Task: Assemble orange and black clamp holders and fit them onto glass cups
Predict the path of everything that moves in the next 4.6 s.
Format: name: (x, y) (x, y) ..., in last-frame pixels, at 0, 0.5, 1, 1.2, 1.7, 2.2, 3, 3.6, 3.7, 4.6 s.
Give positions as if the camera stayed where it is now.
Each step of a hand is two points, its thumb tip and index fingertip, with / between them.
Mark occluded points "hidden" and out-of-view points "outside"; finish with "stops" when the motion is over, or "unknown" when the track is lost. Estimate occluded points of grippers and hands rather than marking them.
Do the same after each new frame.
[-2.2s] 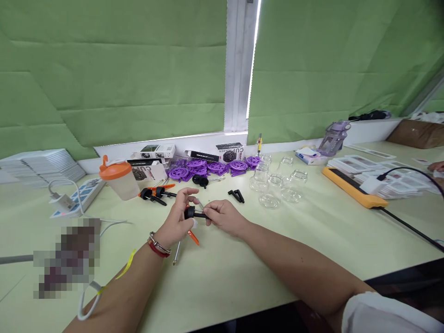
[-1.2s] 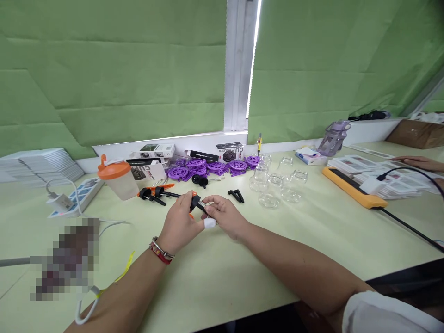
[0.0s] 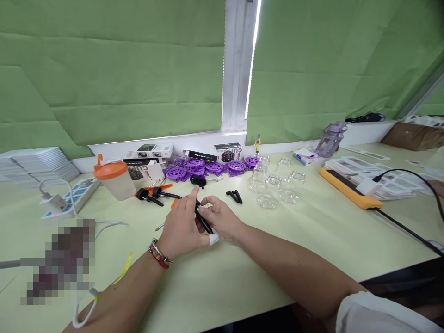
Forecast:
black and orange clamp assembly: (200, 214) (190, 218) (198, 230) stops
left hand: (209, 231)/(200, 186) (194, 203)/(196, 197) (199, 204)/(209, 213) (201, 205)/(209, 216) (199, 204)/(209, 215) (200, 204)/(210, 215) (201, 204)/(208, 217) (204, 207)/(207, 222) stops
right hand: (199, 205)/(202, 205) (210, 205)/(205, 204) (212, 208)/(209, 206) (212, 208)/(209, 208) (211, 211)/(210, 209) (210, 211)/(213, 211) (202, 216)/(204, 214) (201, 226)/(205, 219) stops

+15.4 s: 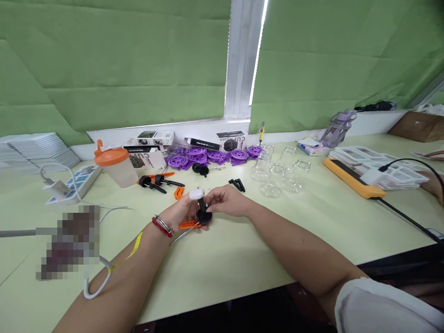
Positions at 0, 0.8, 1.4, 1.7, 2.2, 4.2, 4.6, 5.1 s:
black and orange clamp assembly: (203, 216) (203, 216) (200, 203) (187, 185) (194, 203) (171, 174) stops
left hand: (204, 190)/(211, 207) (201, 188)/(211, 209) (182, 175)/(207, 192) (177, 176)/(182, 175) (197, 187)/(200, 196) (166, 181)/(162, 186) (165, 179)/(163, 184) (169, 177)/(166, 180)
right hand: (208, 214)/(207, 207) (207, 212)/(205, 206) (206, 195)/(209, 190) (199, 209)/(207, 213) (216, 181)/(218, 176) (203, 172)/(202, 166) (204, 174)/(203, 170) (198, 174)/(198, 167)

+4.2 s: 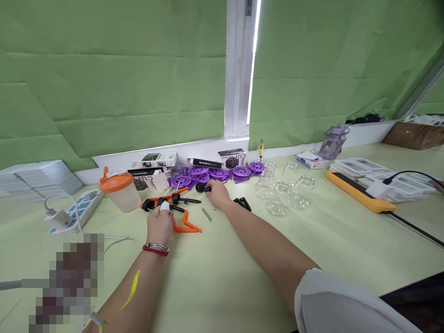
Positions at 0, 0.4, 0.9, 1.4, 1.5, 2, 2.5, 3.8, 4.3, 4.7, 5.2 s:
black round hub with metal rod: (208, 189) (208, 190) (204, 190) (172, 218) (170, 217) (173, 214) (193, 215) (191, 217) (184, 214) (186, 214) (190, 216)
orange bent lever: (189, 223) (189, 223) (189, 223) (189, 223) (184, 227) (213, 199) (240, 201) (206, 210) (191, 208) (194, 208) (198, 209)
thin metal spring: (207, 215) (207, 215) (207, 215) (207, 215) (207, 215) (207, 215) (207, 215) (207, 215) (207, 215) (210, 220) (213, 223)
left hand: (171, 205)/(167, 211) (170, 203)/(169, 208) (175, 201)/(171, 204) (174, 199)/(170, 205) (171, 198)/(167, 206) (178, 199)/(174, 201) (205, 212)/(199, 206) (185, 200)/(193, 200) (179, 200)/(186, 200) (181, 200)/(187, 200) (184, 201)/(191, 203)
right hand: (207, 192)/(206, 186) (209, 194)/(207, 189) (203, 195)/(203, 188) (190, 219)/(188, 213) (192, 225)/(192, 224) (216, 198)/(217, 204) (232, 204)/(232, 209) (219, 220)/(218, 220) (209, 221)/(208, 221) (212, 228)/(212, 227) (222, 227)/(222, 230)

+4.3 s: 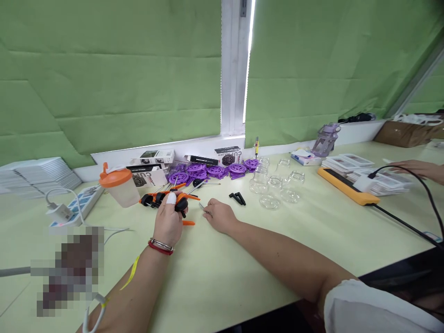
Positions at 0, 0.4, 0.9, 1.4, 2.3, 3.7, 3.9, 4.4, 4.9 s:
black round hub with metal rod: (181, 205) (183, 206) (186, 207) (188, 207) (212, 227) (208, 225) (211, 226) (195, 215) (193, 213)
orange bent lever: (186, 195) (188, 196) (191, 197) (194, 199) (223, 220) (210, 209) (207, 206) (201, 199) (197, 196)
thin metal spring: (202, 207) (206, 213) (209, 216) (211, 222) (215, 204) hidden hidden hidden hidden
left hand: (176, 193)/(183, 193) (178, 193)/(184, 193) (181, 194)/(187, 196) (183, 197)/(192, 195) (212, 211)/(222, 215) (206, 206)/(214, 210) (215, 211)/(219, 211) (201, 201)/(199, 206) (198, 199)/(195, 204)
right hand: (205, 214)/(204, 215) (208, 220)/(208, 220) (218, 220)/(217, 222) (224, 224)/(222, 227) (215, 198)/(216, 197) (210, 225)/(202, 229) (205, 231)/(201, 217) (232, 197)/(235, 195) (230, 197)/(230, 198)

